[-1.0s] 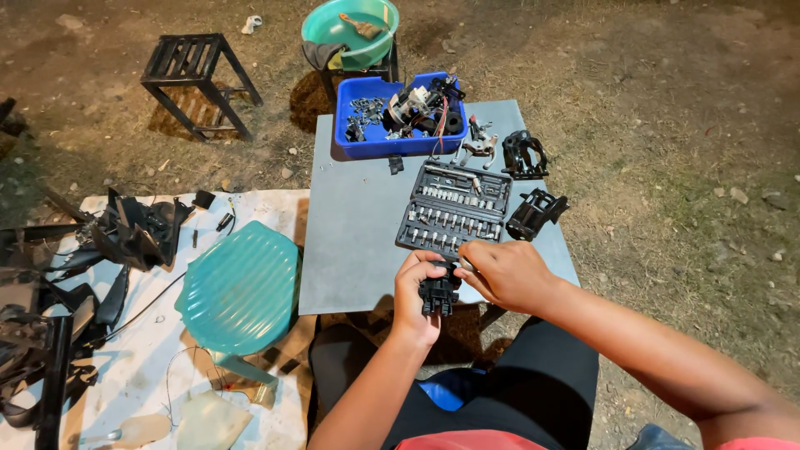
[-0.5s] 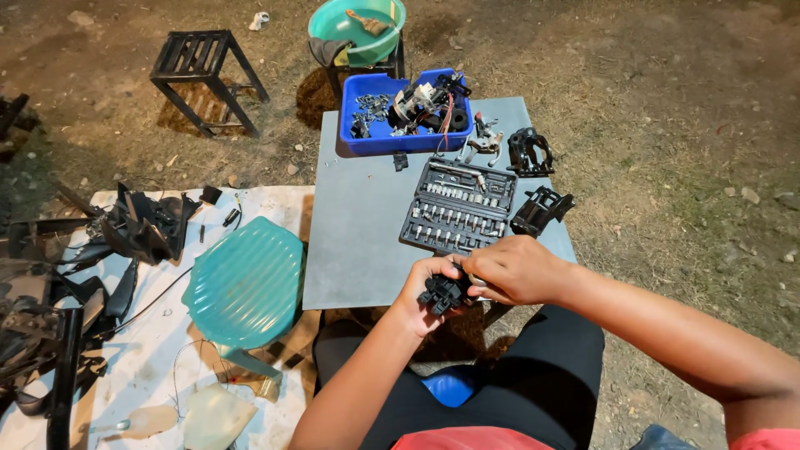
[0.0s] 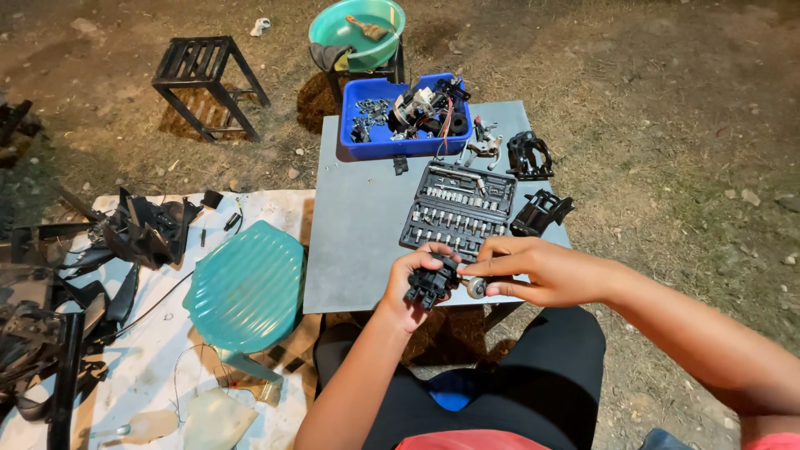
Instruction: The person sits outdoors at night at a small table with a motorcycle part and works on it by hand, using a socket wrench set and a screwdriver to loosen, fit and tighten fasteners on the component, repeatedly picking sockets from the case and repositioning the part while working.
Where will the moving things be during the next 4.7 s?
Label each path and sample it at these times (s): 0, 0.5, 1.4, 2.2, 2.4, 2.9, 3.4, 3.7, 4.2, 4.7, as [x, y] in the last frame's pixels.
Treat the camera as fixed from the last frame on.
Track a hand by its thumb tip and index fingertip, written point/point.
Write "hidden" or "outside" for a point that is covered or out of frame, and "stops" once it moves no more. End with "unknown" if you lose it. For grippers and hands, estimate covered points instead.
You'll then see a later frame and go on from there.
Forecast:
black plastic motorcycle part: [431, 281] [426, 278] [425, 281] [433, 283] [436, 284] [440, 287] [443, 289] [447, 290] [445, 291] [444, 254]
metal ratchet wrench: [484, 283] [494, 255] [493, 256] [485, 262] [483, 265] [485, 265] [481, 280] [479, 275] [485, 248] [453, 271]
left hand: [434, 263]/[446, 253] [423, 260]/[429, 248] [422, 262]/[426, 249] [432, 264]/[433, 250] [434, 265]/[431, 249] [441, 266]/[442, 253] [448, 270]/[460, 261] [452, 269]/[464, 263] [447, 271]/[442, 257] [442, 234]/[432, 224]
right hand: [491, 291]/[458, 270] [483, 275]/[489, 260] [487, 262]/[497, 239] [475, 273]/[463, 245] [466, 278]/[459, 252] [474, 277]/[468, 254] [488, 302]/[465, 280] [488, 298]/[461, 279] [494, 294]/[468, 277] [459, 246]/[467, 236]

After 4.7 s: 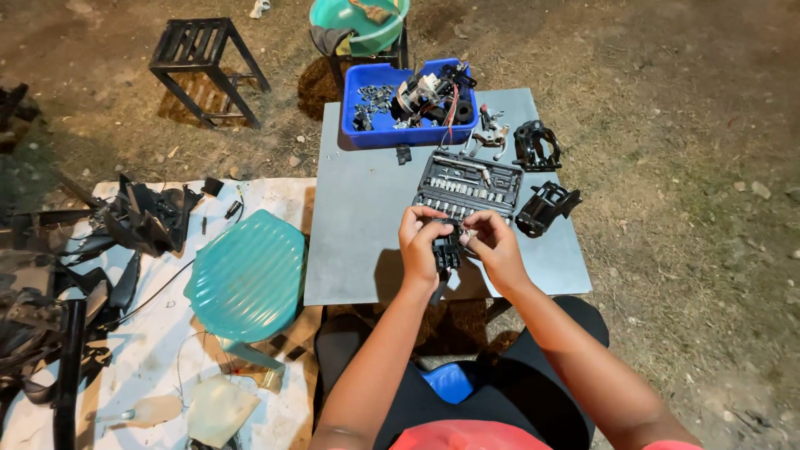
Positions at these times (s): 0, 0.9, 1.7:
black plastic motorcycle part: [446, 247] [398, 255] [383, 242]
metal ratchet wrench: [455, 264] [469, 264] [459, 243]
left hand: [444, 227]/[434, 216] [404, 238]/[389, 224] [449, 246]/[439, 228]

